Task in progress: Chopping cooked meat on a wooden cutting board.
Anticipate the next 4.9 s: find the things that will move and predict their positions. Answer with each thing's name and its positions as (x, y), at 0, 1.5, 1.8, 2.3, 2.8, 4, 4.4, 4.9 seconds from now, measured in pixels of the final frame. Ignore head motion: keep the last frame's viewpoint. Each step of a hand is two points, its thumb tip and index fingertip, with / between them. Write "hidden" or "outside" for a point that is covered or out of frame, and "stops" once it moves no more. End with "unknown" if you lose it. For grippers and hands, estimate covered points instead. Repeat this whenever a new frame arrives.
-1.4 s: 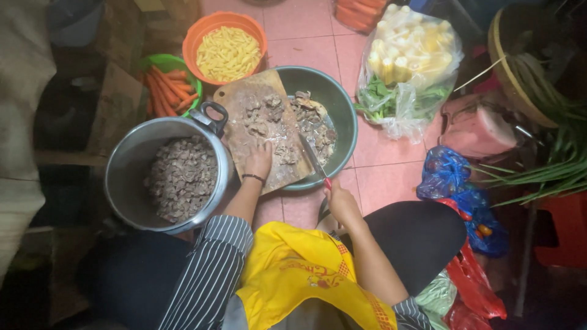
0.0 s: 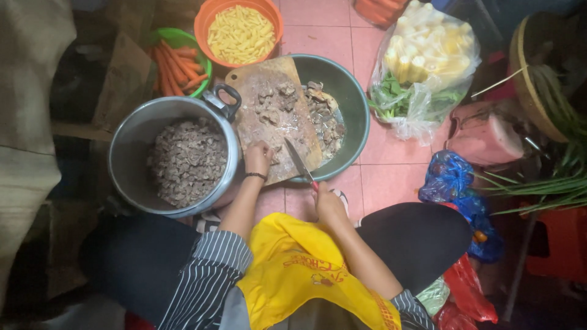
red-handled knife: (301, 164) (290, 167) (296, 175) (287, 170) (290, 165) (276, 157) (296, 167) (294, 164)
handful of cooked meat pieces: (272, 153) (258, 146) (258, 146) (269, 150) (270, 151) (267, 151) (272, 151) (275, 150)
left hand: (273, 152)/(267, 150) (261, 150)/(262, 146) (258, 149)/(259, 143) (269, 150)/(269, 150) (269, 150)/(270, 148) (269, 153)/(268, 152) (271, 152)/(268, 150) (274, 157)/(272, 147)
right hand: (316, 193)/(322, 191) (305, 195)/(309, 192) (312, 203)/(315, 198) (302, 200)/(306, 194) (302, 195)/(308, 193) (291, 186)/(293, 178) (305, 199)/(313, 193) (306, 193)/(312, 192)

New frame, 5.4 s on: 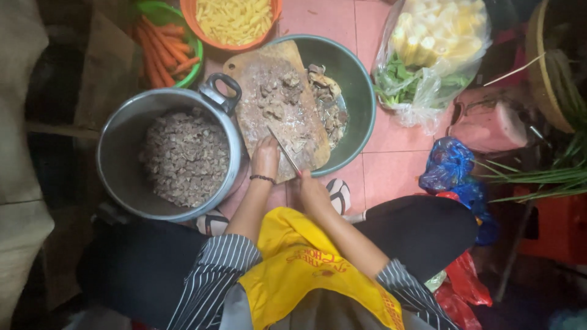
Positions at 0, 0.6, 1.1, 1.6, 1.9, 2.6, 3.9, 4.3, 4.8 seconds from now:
red-handled knife: (286, 154) (290, 162) (277, 148) (285, 161) (316, 159) (294, 143) (288, 160) (294, 176) (374, 142)
handful of cooked meat pieces: (273, 143) (272, 148) (271, 146) (272, 147) (290, 143) (285, 137) (272, 141) (271, 145) (294, 135)
left hand: (278, 152)/(276, 146) (276, 155)/(274, 150) (273, 153)/(272, 148) (273, 154)/(272, 150) (294, 154)/(285, 134) (292, 146)/(288, 141) (277, 150)/(276, 148) (275, 151)/(273, 145) (306, 146)/(298, 134)
right hand: (302, 187)/(303, 176) (307, 192)/(313, 186) (292, 176)/(295, 175) (296, 188)/(304, 183) (325, 192)/(330, 189) (306, 169)/(309, 166) (296, 191)/(301, 185) (304, 206)/(313, 196) (379, 174)/(381, 173)

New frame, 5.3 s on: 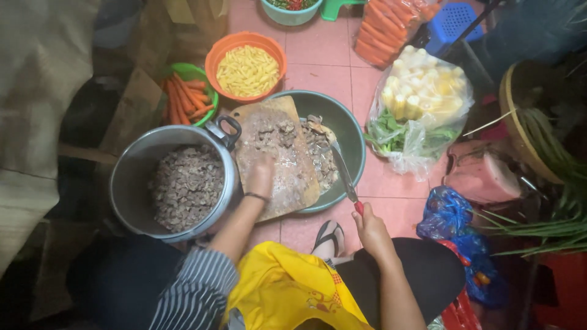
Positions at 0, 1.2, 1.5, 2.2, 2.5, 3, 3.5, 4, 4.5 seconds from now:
red-handled knife: (346, 178) (312, 191) (296, 200) (290, 201) (282, 192) (281, 169) (283, 186) (285, 197) (274, 193)
handful of cooked meat pieces: (267, 159) (281, 179) (274, 180) (274, 181) (273, 183) (271, 185) (269, 188) (265, 184) (265, 185)
left hand: (267, 164)/(268, 160) (283, 183)/(281, 179) (279, 186)/(276, 180) (276, 189)/(276, 184) (275, 188)/(275, 185) (274, 187)/(275, 181) (274, 190)/(271, 183) (267, 185)/(265, 182) (267, 186)/(266, 185)
right hand: (354, 214)/(361, 212) (329, 225)/(336, 217) (311, 229)/(316, 223) (300, 231)/(307, 227) (294, 218)/(298, 215) (279, 212)/(275, 211) (393, 289)/(374, 286) (294, 224)/(299, 221) (285, 222)/(291, 215)

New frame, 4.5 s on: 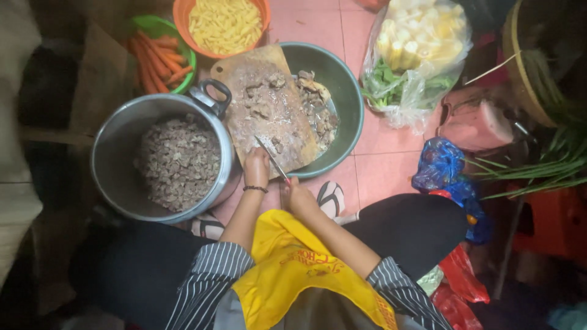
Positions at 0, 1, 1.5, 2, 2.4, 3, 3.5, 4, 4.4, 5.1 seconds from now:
red-handled knife: (273, 162) (319, 152) (308, 158) (289, 157) (285, 166) (281, 156) (282, 150) (305, 158) (300, 158) (294, 159)
handful of cooked meat pieces: (263, 154) (194, 130) hidden hidden hidden hidden hidden hidden hidden hidden
cooked meat chunk: (260, 112) (260, 112) (267, 115) (263, 145) (266, 149) (269, 148) (272, 147) (275, 149) (273, 147) (276, 142)
left hand: (265, 155)/(264, 154) (218, 132)/(212, 126) (272, 119)/(274, 114) (267, 153)/(264, 146) (272, 157)/(270, 149) (274, 154)/(272, 145) (275, 152)/(274, 147) (279, 155)/(274, 148) (273, 152)/(271, 141) (279, 151)/(276, 142)
right hand: (288, 191)/(293, 183) (325, 181)/(330, 179) (316, 185)/(323, 184) (302, 187)/(309, 182) (300, 195)/(305, 192) (293, 182)/(297, 181) (292, 178)/(296, 176) (303, 200)/(316, 188) (309, 194)/(316, 188) (309, 188)/(312, 186)

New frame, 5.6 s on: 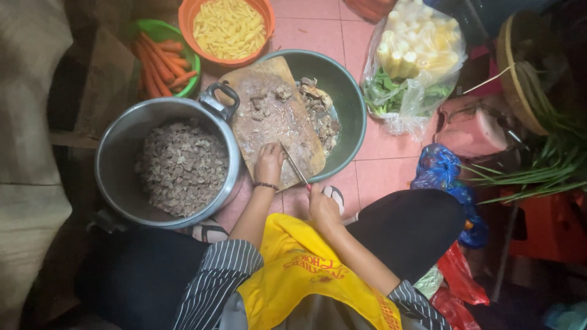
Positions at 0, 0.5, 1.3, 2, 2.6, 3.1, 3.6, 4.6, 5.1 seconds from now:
red-handled knife: (295, 166) (289, 165) (287, 160) (282, 168) (326, 149) (322, 151) (319, 153) (302, 175) (293, 160)
cooked meat chunk: (278, 148) (277, 160) (273, 159) (266, 151) (275, 134) hidden hidden hidden hidden
cooked meat chunk: (258, 106) (258, 106) (258, 106) (258, 106) (258, 106) (258, 106) (279, 132) (278, 146) (279, 155)
left hand: (282, 155)/(279, 146) (279, 161)/(278, 156) (273, 162)/(274, 158) (268, 156)/(266, 150) (279, 137)/(277, 132) (263, 112)/(261, 105) (282, 138)/(283, 131) (285, 156)/(283, 152) (281, 159)/(281, 155)
right hand: (311, 195)/(314, 191) (302, 191)/(305, 187) (303, 190)/(308, 187) (302, 189)/(303, 187) (333, 181)/(336, 178) (331, 181)/(335, 180) (327, 183)/(333, 182) (317, 203)/(321, 200) (306, 187)/(310, 184)

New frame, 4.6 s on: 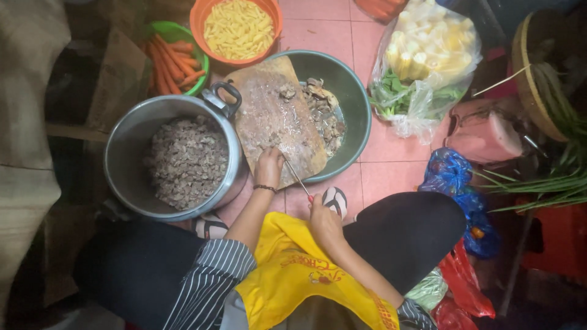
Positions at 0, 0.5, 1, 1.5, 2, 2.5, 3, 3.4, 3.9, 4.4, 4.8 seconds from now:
red-handled knife: (297, 178) (290, 163) (285, 167) (295, 180) (289, 174) (281, 170) (313, 157) (312, 161) (305, 164) (301, 163) (291, 148)
cooked meat chunk: (276, 148) (276, 157) (274, 160) (275, 156) (267, 155) (267, 154) (278, 147) (208, 132) hidden hidden hidden
small cooked meat piece: hidden (261, 136) (261, 136) (261, 136) (261, 136) (261, 136) (261, 136) (261, 136) (265, 121) (281, 139) (280, 139)
left hand: (282, 158)/(280, 154) (278, 161)/(278, 157) (277, 164)/(278, 162) (278, 163)/(278, 161) (267, 160)/(265, 157) (267, 158)/(267, 158) (282, 156)/(286, 152) (226, 138)/(228, 133) (276, 131)/(271, 125) (283, 147)/(285, 142) (281, 146)/(284, 142)
right hand: (312, 206)/(316, 204) (302, 190)/(306, 187) (297, 193)/(302, 188) (305, 200)/(310, 197) (304, 200)/(309, 198) (293, 197)/(297, 192) (318, 184)/(325, 183) (317, 187)/(325, 187) (318, 191)/(321, 188) (318, 193)/(320, 191) (304, 168)/(302, 174)

